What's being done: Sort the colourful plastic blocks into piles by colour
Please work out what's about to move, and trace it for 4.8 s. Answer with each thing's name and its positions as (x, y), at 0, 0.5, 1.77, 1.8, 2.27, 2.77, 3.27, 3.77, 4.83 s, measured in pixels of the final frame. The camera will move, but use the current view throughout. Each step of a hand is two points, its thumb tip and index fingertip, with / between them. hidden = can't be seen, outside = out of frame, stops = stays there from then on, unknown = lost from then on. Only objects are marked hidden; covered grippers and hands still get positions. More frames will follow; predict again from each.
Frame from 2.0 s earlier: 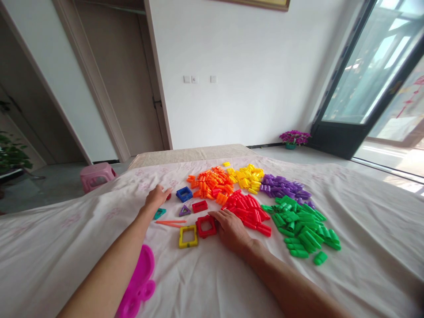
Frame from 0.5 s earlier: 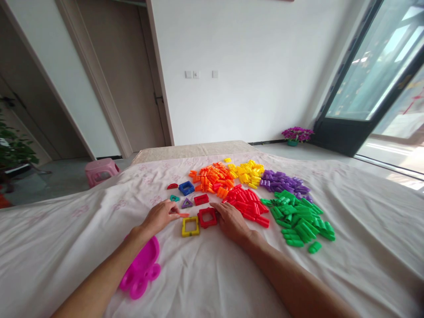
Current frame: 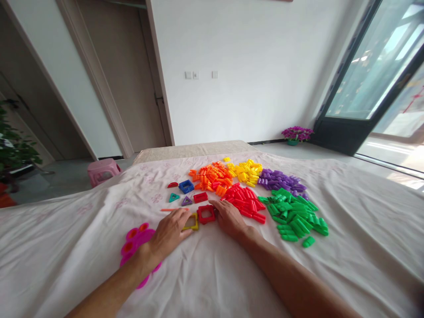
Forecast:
pink crab-shaped toy plate: (137, 248) (137, 248) (149, 241) (151, 228) (166, 171) (178, 175) stops
right hand: (219, 212)/(209, 202) (219, 212)/(208, 203) (220, 208)/(211, 198) (220, 208)/(211, 198) (221, 210)/(210, 199) (221, 211)/(210, 200) (206, 227)/(203, 200) (211, 231)/(206, 199) (213, 185)/(212, 181)

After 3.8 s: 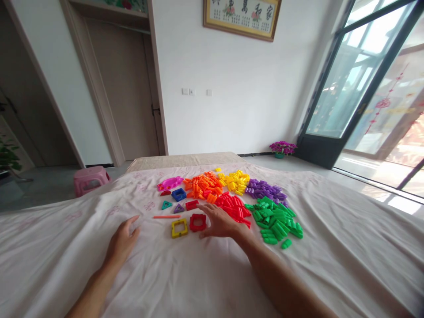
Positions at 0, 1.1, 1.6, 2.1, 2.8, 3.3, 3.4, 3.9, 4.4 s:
left hand: (137, 226)/(137, 217) (140, 227)/(143, 221) (141, 228)/(144, 221) (141, 227)/(145, 222) (142, 226)/(146, 221) (141, 225)/(145, 220) (141, 226)/(145, 220) (145, 232)/(149, 221) (138, 245)/(136, 232)
right hand: (201, 236)/(197, 206) (204, 193)/(204, 189) unknown

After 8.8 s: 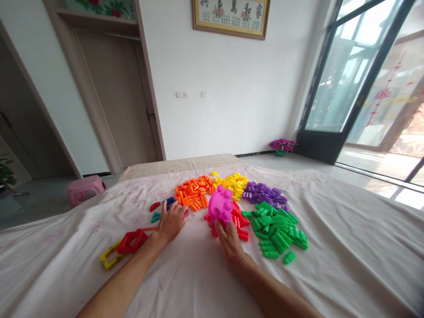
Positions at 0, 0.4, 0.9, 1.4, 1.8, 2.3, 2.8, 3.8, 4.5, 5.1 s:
pink crab-shaped toy plate: (221, 205) (240, 188) (230, 199) (200, 212) (277, 190) (255, 204) (196, 204) (226, 194) (223, 197) (285, 183)
teal triangle tile: (156, 216) (147, 220) (148, 220) (148, 220) hidden hidden hidden hidden hidden hidden
blue square frame: (170, 203) (135, 213) stops
red rectangular tile: (185, 214) (173, 217) (157, 221) (157, 221) hidden hidden hidden hidden hidden hidden
pile of red blocks: (235, 220) (235, 220) (213, 221) (181, 217) (154, 231) (141, 233) (141, 233) (141, 233) (141, 233) hidden
pile of green blocks: (276, 228) (276, 228) (276, 228) (276, 228) (276, 228) (247, 233) (181, 235) (154, 234) (154, 234) (147, 238)
left hand: (186, 218)/(188, 209) (173, 228)/(179, 219) (241, 261)/(248, 243) (189, 232)/(195, 225) (181, 238)/(188, 230) outside/(275, 293) (214, 258)/(220, 251) (224, 254)/(227, 252) (202, 224)/(203, 218) (183, 224)/(188, 219)
right hand: (217, 218)/(212, 215) (249, 200)/(247, 195) (240, 207)/(239, 209) (209, 224)/(209, 227) (284, 205)/(283, 199) (266, 218)/(264, 217) (205, 216)/(205, 219) (231, 203)/(231, 208) (226, 204)/(227, 210) (290, 187)/(293, 192)

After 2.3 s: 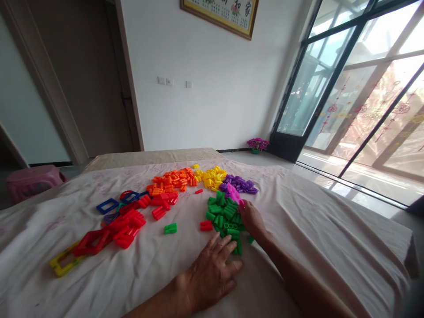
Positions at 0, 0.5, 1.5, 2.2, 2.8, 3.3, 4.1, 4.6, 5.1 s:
pink crab-shaped toy plate: (233, 193) (177, 194) (207, 184) (204, 187) (258, 176) (222, 175) (236, 187) (180, 195) (190, 187)
pile of green blocks: (225, 216) (163, 222) (131, 224) (131, 225) (123, 229) (123, 229) (123, 229) (123, 229) (126, 236)
pile of purple blocks: (241, 185) (241, 185) (241, 185) (241, 185) (241, 185) (220, 193) (193, 209) (177, 222) (173, 227)
pile of yellow blocks: (212, 178) (212, 178) (212, 178) (212, 178) (212, 178) (201, 177) (196, 176) stops
left hand: (237, 285)/(243, 264) (193, 242)/(199, 235) (203, 237)/(206, 236) (182, 212)/(184, 207) (163, 213)/(168, 209) (163, 214)/(168, 207) (203, 233)/(204, 219) (157, 215)/(165, 209) (141, 213)/(132, 195)
right hand: (240, 205)/(239, 204) (186, 205)/(186, 207) (211, 193)/(211, 197) (207, 194)/(207, 200) (262, 179)/(264, 183) (229, 180)/(229, 185) (244, 191)/(243, 192) (187, 203)/(188, 208) (193, 195)/(194, 204)

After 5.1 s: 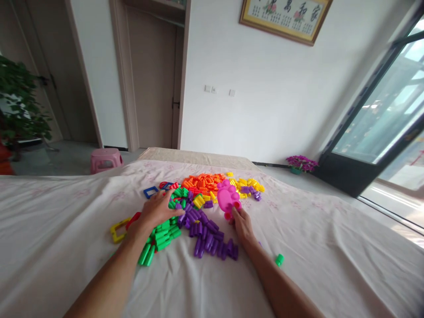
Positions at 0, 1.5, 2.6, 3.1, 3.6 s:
pink crab-shaped toy plate: (228, 196) (218, 200) stops
pile of red blocks: hidden (159, 205) (161, 211) (161, 211) (167, 202)
pile of green blocks: (166, 227) (174, 223) (174, 221) (174, 221) (183, 218)
left hand: (180, 209)/(175, 190) (154, 244)/(170, 225) (145, 259)/(148, 234) (151, 264)/(163, 256) (169, 216)/(178, 211)

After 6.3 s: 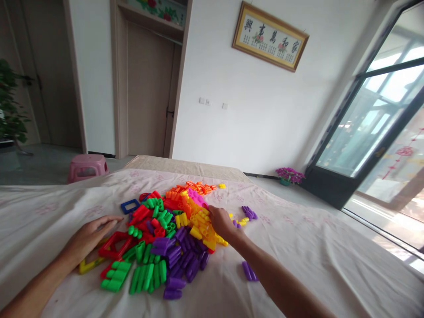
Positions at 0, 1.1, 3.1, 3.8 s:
pink crab-shaped toy plate: (197, 199) (215, 214) (236, 186) (214, 183)
pile of yellow blocks: (203, 225) (200, 230) (195, 252) (195, 252)
right hand: (211, 214)/(208, 218) (227, 225)/(225, 227) (242, 191)/(240, 193) (221, 185)/(220, 189)

